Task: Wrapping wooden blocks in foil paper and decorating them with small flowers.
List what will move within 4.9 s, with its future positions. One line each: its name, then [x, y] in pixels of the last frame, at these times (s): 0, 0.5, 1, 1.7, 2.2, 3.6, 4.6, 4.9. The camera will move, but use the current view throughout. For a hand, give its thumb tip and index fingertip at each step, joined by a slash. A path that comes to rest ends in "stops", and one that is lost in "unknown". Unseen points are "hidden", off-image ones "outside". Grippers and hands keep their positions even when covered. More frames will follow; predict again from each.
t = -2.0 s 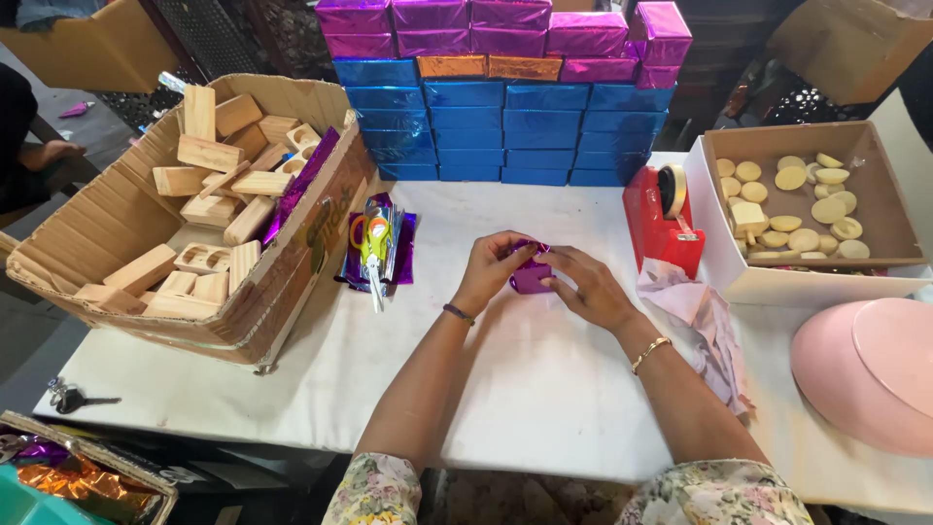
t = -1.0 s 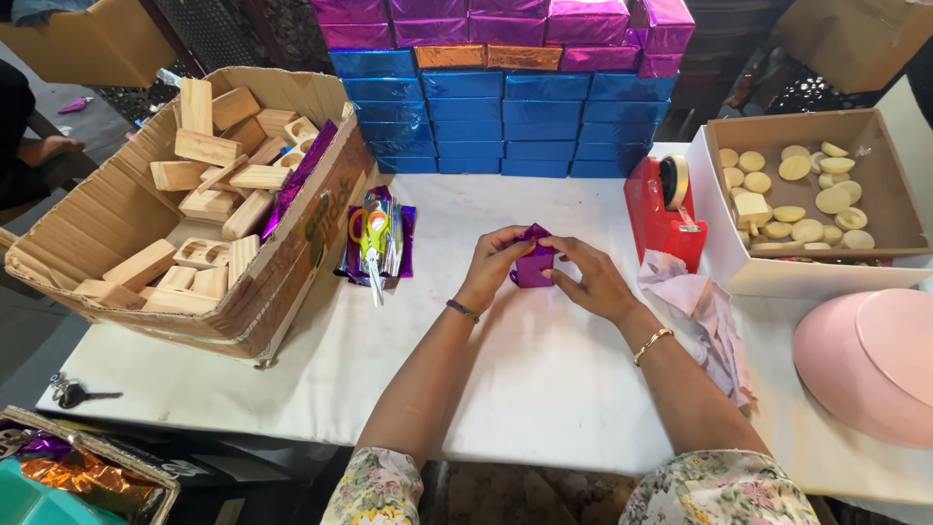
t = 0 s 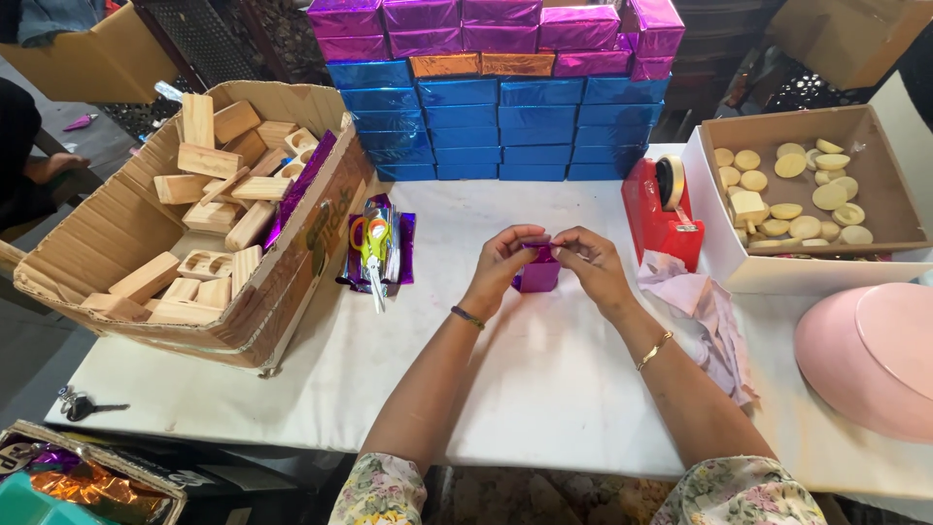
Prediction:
purple foil-wrapped wooden block: [538, 268] [537, 271] [539, 269] [539, 241] [554, 246] [546, 243] stops
piece of clear tape: hidden hidden hidden hidden hidden [617, 224] [568, 245] [567, 244]
left hand: [532, 251]/[541, 233] [532, 254]/[538, 249] [536, 266]/[543, 242] [538, 259]/[548, 243] [551, 266]/[563, 249] [543, 263]/[556, 247] [540, 261]/[553, 241] [544, 256]/[550, 241]
right hand: [556, 252]/[553, 244] [551, 266]/[551, 248] [554, 258]/[551, 251] [683, 212]/[686, 210] [694, 218]/[700, 220] [612, 232]/[617, 211] [563, 247]/[582, 236] [565, 244]/[579, 239]

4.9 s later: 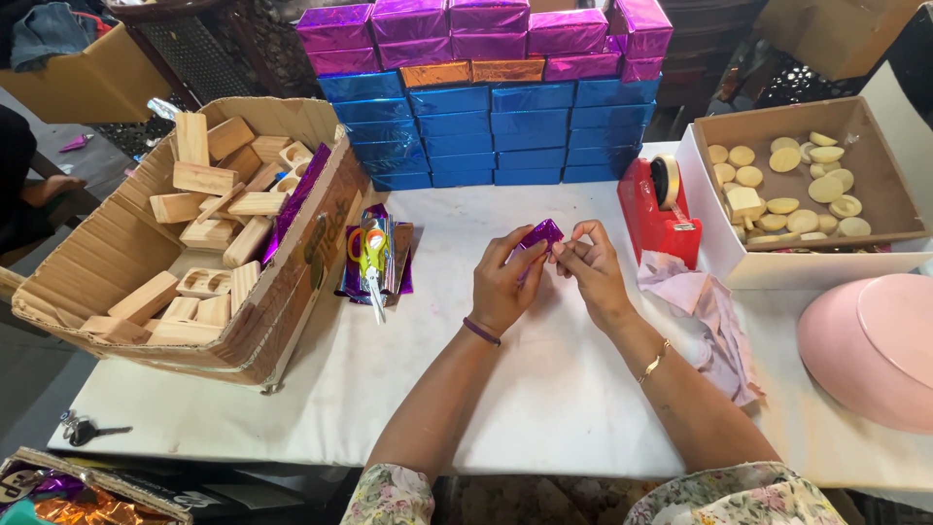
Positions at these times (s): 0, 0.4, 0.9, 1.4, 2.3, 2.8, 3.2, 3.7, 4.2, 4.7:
purple foil-wrapped wooden block: [536, 241] [538, 253] [533, 244] [561, 259] [536, 268] [532, 273] [534, 265] [525, 264] stops
left hand: [539, 257]/[543, 242] [537, 259]/[538, 242] [506, 233]/[488, 209] [511, 249]/[508, 221] [509, 244]/[496, 215] [519, 245]/[508, 208] [529, 258]/[537, 240] [515, 250]/[526, 237] [525, 255]/[533, 243] [530, 257]/[533, 247]
right hand: [559, 244]/[573, 239] [556, 250]/[574, 247] [548, 273]/[568, 213] [555, 266]/[582, 211] [538, 280]/[560, 233] [533, 280]/[559, 240] [536, 270]/[563, 241] [550, 255]/[554, 233] [547, 258]/[556, 246] [548, 260]/[549, 250]

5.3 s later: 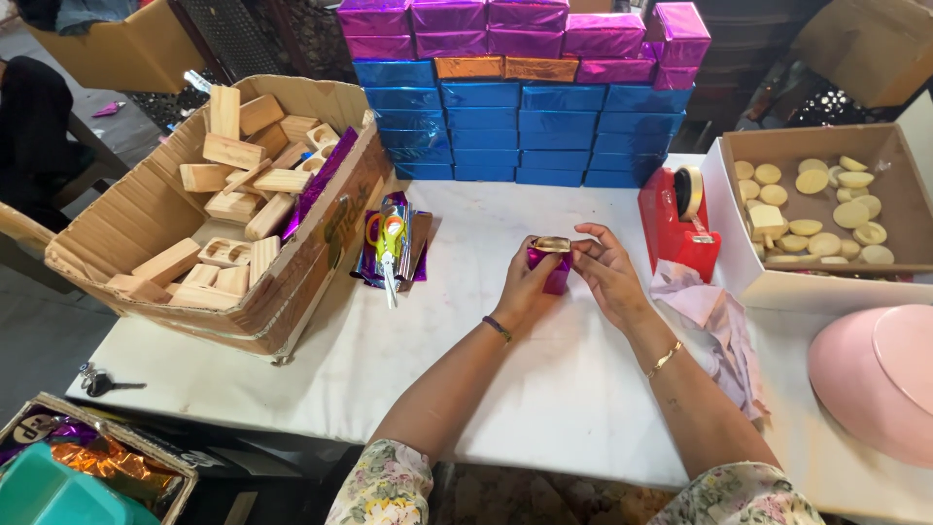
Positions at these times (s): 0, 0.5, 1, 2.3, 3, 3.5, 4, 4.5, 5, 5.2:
purple foil-wrapped wooden block: [551, 265] [552, 265] [557, 268] [566, 271] [567, 276] stops
left hand: [556, 253]/[558, 246] [558, 255]/[560, 245] [559, 259]/[565, 248] [561, 261]/[566, 233] [407, 203]/[330, 210] [536, 255]/[540, 236] [562, 272]/[556, 245] [565, 271]/[563, 247] [564, 275]/[556, 239] [563, 273]/[556, 241]
right hand: [575, 255]/[576, 229] [570, 258]/[580, 231] [577, 256]/[583, 237] [570, 263]/[580, 232] [577, 266]/[581, 242] [581, 269]/[580, 241] [579, 267]/[578, 240] [577, 268]/[571, 244] stops

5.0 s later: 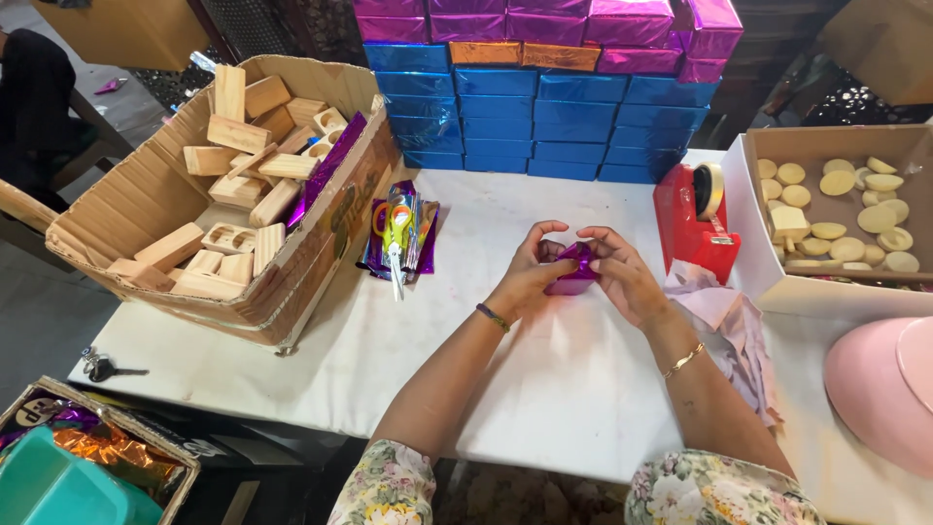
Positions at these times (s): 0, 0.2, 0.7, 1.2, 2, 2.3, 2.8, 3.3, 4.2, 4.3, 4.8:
purple foil-wrapped wooden block: [571, 271] [570, 270] [569, 268] [570, 265] [570, 265] [570, 266] [568, 269] [566, 269] [573, 265] [573, 263] [575, 249]
left hand: [573, 266]/[566, 229] [572, 263]/[566, 231] [570, 258]/[551, 250] [573, 253]/[570, 245] [563, 245]/[559, 225] [560, 252]/[559, 226] [560, 249]/[565, 244] [556, 252]/[560, 244] [571, 262]/[575, 233] [570, 262]/[575, 238] [575, 261]/[578, 242]
right hand: [594, 263]/[580, 234] [591, 262]/[581, 241] [586, 256]/[584, 244] [588, 251]/[596, 247] [591, 251]/[588, 244] [590, 254]/[586, 226] [587, 258]/[584, 248] [579, 268]/[577, 244] [594, 260]/[588, 246] [593, 258]/[588, 245] [599, 255]/[596, 240]

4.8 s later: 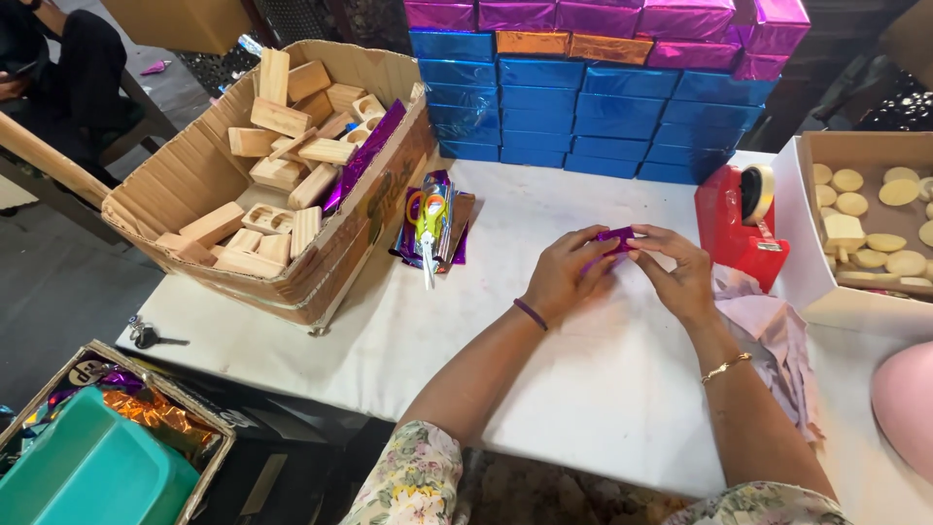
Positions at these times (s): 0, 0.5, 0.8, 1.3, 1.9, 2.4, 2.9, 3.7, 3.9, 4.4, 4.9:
piece of clear tape: hidden hidden hidden hidden hidden hidden [741, 249] [643, 253] [639, 249] [632, 248] [628, 247]
right hand: [632, 254]/[630, 239] [783, 238]/[781, 240] [780, 234]/[782, 240] [780, 231]/[783, 240] [784, 244]/[803, 226] [779, 256]/[800, 235] [754, 244]/[754, 239] [651, 248]/[672, 226] [644, 246]/[668, 234] [632, 246]/[664, 240] [630, 244]/[651, 252]

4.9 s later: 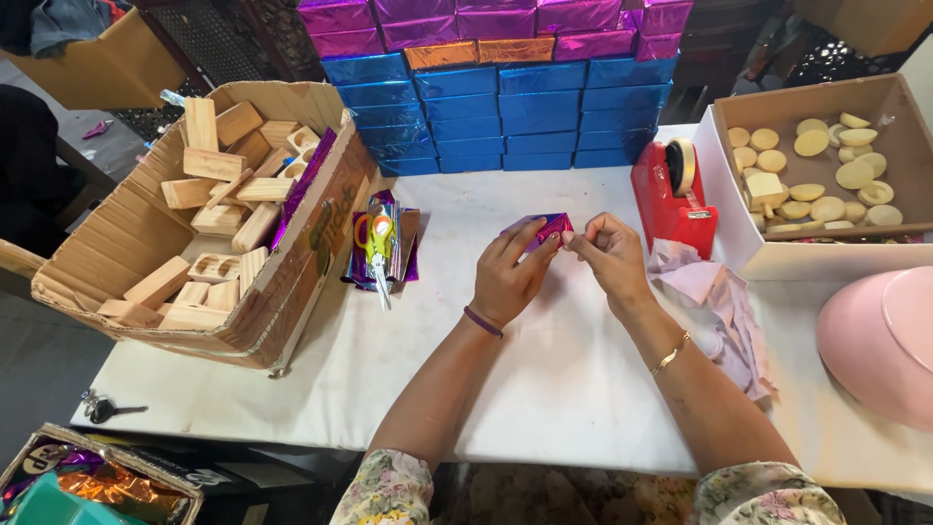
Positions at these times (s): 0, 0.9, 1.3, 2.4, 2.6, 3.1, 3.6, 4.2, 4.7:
purple foil-wrapped wooden block: [544, 232] [557, 240] [553, 252] [570, 248] [602, 161] outside outside outside hidden
left hand: [546, 251]/[556, 233] [553, 248]/[551, 226] [548, 250]/[549, 229] [521, 258]/[528, 215] [527, 263]/[530, 223] [527, 262]/[532, 224] [527, 262]/[538, 238] [524, 265]/[532, 247] [533, 285]/[530, 259]
right hand: [566, 235]/[588, 239] [570, 237]/[586, 243] [566, 253]/[581, 237] [579, 274]/[593, 235] [609, 194]/[627, 147] outside outside [564, 259]/[563, 235] [583, 297]/[584, 269]

